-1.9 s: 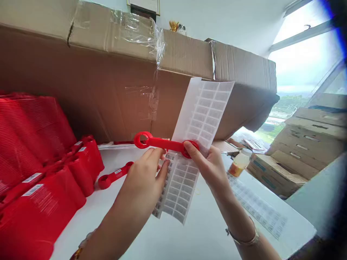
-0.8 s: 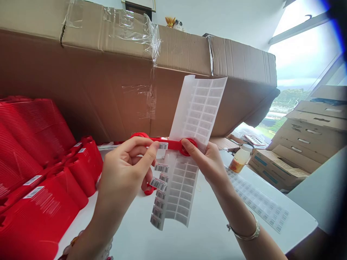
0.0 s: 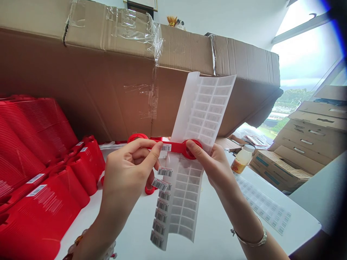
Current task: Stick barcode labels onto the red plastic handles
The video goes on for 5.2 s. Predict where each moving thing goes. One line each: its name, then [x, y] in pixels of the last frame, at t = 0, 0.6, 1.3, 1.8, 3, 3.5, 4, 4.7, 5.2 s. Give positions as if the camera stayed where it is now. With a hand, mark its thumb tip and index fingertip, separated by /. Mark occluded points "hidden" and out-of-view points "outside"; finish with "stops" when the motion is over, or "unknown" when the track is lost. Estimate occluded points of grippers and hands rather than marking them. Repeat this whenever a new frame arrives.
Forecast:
bunch of red plastic handles: [172, 147] [172, 147] [170, 148] [167, 144] [165, 147] [171, 150] [175, 146] [178, 157] [177, 158]
barcode label sheet: [191, 150] [191, 150] [190, 153] [191, 150] [190, 150] [190, 146] [196, 143] [189, 147] [189, 146]
barcode label: [166, 147] [165, 147] [165, 148] [165, 144] [168, 148] [180, 154] hidden hidden hidden
barcode label: [165, 172] [164, 173] [163, 170] hidden hidden hidden hidden [167, 157] [168, 158]
barcode label: [160, 185] [159, 184] [156, 182] [80, 103] [150, 132] [158, 136] [157, 160] [155, 195] [156, 193]
left hand: [161, 144]/[161, 151] [160, 143]/[162, 150] [162, 145]/[156, 156] [146, 141]/[106, 131] [126, 131]/[128, 155] [149, 146]/[149, 160] unknown
right hand: [186, 141]/[186, 153] [186, 141]/[187, 154] [185, 144]/[181, 154] [187, 140]/[183, 149] [188, 146]/[179, 146] [190, 148]/[180, 143] [199, 147]/[199, 153] [196, 156]/[197, 165] [195, 156]/[195, 166]

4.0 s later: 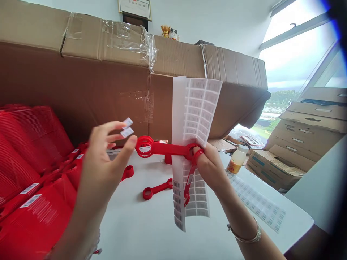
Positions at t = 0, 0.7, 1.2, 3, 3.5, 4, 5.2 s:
bunch of red plastic handles: [171, 149] [173, 161] [173, 161] [172, 151] [172, 150] [176, 151] [180, 164]
barcode label sheet: [191, 147] [184, 150] [184, 150] [193, 140] [192, 140] [190, 143] [187, 147]
barcode label: hidden [162, 162] [163, 162] [170, 151] [175, 150] hidden [180, 188]
barcode label: [152, 164] [151, 199] [152, 197] hidden hidden hidden [164, 162]
right hand: [194, 150]/[193, 156] [191, 159]/[192, 168] [190, 159]/[190, 168] [195, 152]/[197, 159] [189, 144]/[180, 144] [191, 147]/[185, 151] [189, 154]/[188, 165]

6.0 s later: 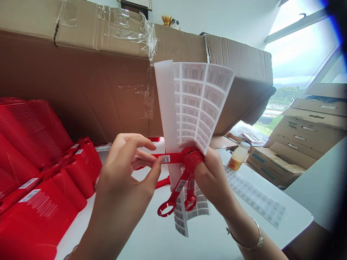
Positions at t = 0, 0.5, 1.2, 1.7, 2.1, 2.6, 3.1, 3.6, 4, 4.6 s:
bunch of red plastic handles: [182, 160] [180, 157] [180, 149] [180, 150] [182, 149] [194, 143] [192, 143] [185, 159] [189, 162] [189, 162]
barcode label sheet: [189, 143] [189, 140] [189, 138] [189, 138] [187, 140] [198, 132] [198, 132] [184, 143] [186, 150] [187, 150]
barcode label: [181, 186] [176, 178] hidden hidden hidden hidden hidden hidden hidden hidden
barcode label: [165, 159] [167, 151] [170, 146] [180, 150] hidden hidden hidden hidden [188, 180] [188, 183]
left hand: [159, 156]/[157, 151] [162, 145]/[142, 144] [144, 138]/[135, 136] [150, 150]/[138, 141] [147, 143]/[135, 139] [180, 166]/[178, 175] [177, 171]/[179, 181] [164, 149]/[160, 159] [163, 153]/[162, 163] [166, 152]/[163, 162]
right hand: [192, 154]/[191, 163] [191, 152]/[185, 155] [188, 144]/[187, 149] [190, 143]/[184, 147] [188, 142]/[184, 149] [201, 136]/[203, 145] [198, 136]/[202, 145] [187, 147]/[190, 158] [188, 149]/[189, 159] [189, 151]/[191, 160]

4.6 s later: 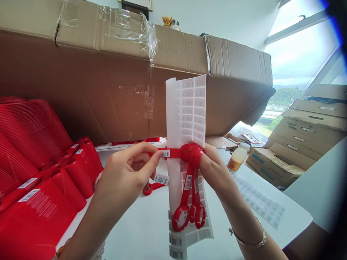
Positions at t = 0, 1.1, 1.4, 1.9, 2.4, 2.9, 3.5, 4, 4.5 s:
bunch of red plastic handles: [189, 162] [188, 162] [184, 160] [185, 158] [181, 160] [185, 152] [189, 154] [189, 159] [191, 162]
barcode label sheet: [187, 150] [185, 150] [181, 152] [184, 152] [181, 151] [187, 140] [189, 142] [189, 145] [187, 150]
barcode label: [188, 183] [186, 184] [181, 177] [184, 178] [177, 183] hidden hidden hidden hidden
barcode label: [165, 153] [165, 153] [163, 152] [165, 151] [160, 153] [169, 149] [179, 164] [188, 177] [189, 182]
barcode label: [161, 179] [162, 175] [149, 168] [126, 124] [128, 128] [128, 131] [132, 131] [164, 155] [164, 157]
left hand: [166, 152]/[163, 162] [164, 152]/[157, 164] [155, 145]/[139, 154] [158, 149]/[134, 135] [165, 151]/[135, 137] [132, 136]/[118, 136] [144, 146]/[125, 135] [160, 156]/[158, 154] [164, 154]/[161, 154]
right hand: [189, 151]/[191, 160] [186, 149]/[189, 161] [184, 148]/[183, 157] [186, 147]/[187, 157] [184, 151]/[181, 159] [188, 142]/[188, 151] [189, 144]/[186, 151] [191, 147]/[194, 159] [189, 150]/[190, 159]

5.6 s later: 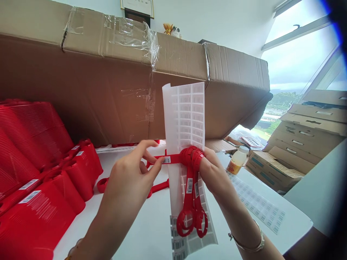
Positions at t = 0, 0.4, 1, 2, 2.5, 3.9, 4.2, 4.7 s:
bunch of red plastic handles: [190, 165] [186, 162] [188, 156] [189, 156] [188, 158] [197, 147] [197, 147] [190, 167]
barcode label sheet: [187, 155] [185, 152] [188, 147] [189, 146] [191, 146] [200, 135] [198, 137] [184, 159]
barcode label: [190, 186] [183, 181] [189, 173] hidden hidden hidden hidden hidden
barcode label: [166, 160] [166, 152] [169, 150] [183, 169] [181, 174] hidden hidden hidden
left hand: [161, 156]/[157, 151] [162, 147]/[143, 140] [152, 142]/[145, 146] [142, 142]/[138, 140] [145, 142]/[140, 138] [171, 179]/[177, 185] [186, 189]/[182, 199] [168, 156]/[161, 165]
right hand: [188, 153]/[190, 162] [187, 150]/[187, 161] [189, 146]/[189, 154] [188, 146]/[184, 149] [186, 152]/[184, 155] [200, 137]/[203, 146] [199, 138]/[202, 146] [184, 156]/[186, 165]

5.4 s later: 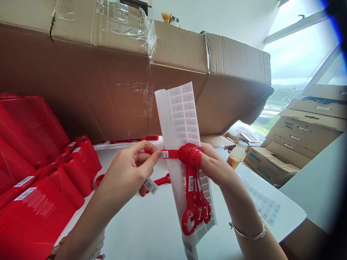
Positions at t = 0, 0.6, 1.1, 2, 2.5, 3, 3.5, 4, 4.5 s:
bunch of red plastic handles: [190, 163] [189, 164] [187, 162] [185, 160] [186, 155] [187, 155] [186, 153] [186, 160] [187, 165]
barcode label sheet: [183, 154] [182, 155] [180, 157] [182, 154] [185, 144] [185, 144] [188, 141] [184, 148] [183, 152]
barcode label: [164, 154] [164, 154] [161, 151] [161, 148] [165, 146] [163, 147] [171, 155] [170, 168] [171, 177]
barcode label: [151, 186] [150, 185] [149, 168] [140, 125] [124, 127] [129, 131] [133, 132] [134, 129] [162, 161]
left hand: [166, 150]/[161, 158] [165, 151]/[161, 159] [158, 147]/[141, 154] [152, 144]/[130, 130] [140, 135]/[118, 127] [158, 149]/[127, 130] [145, 154]/[123, 133] [138, 135]/[132, 132] [162, 157]/[160, 161]
right hand: [185, 152]/[185, 161] [185, 153]/[185, 161] [182, 152]/[182, 160] [182, 148]/[180, 156] [186, 144]/[187, 152] [185, 145]/[185, 153] [185, 144]/[180, 145] [187, 148]/[188, 158] [187, 154]/[185, 162]

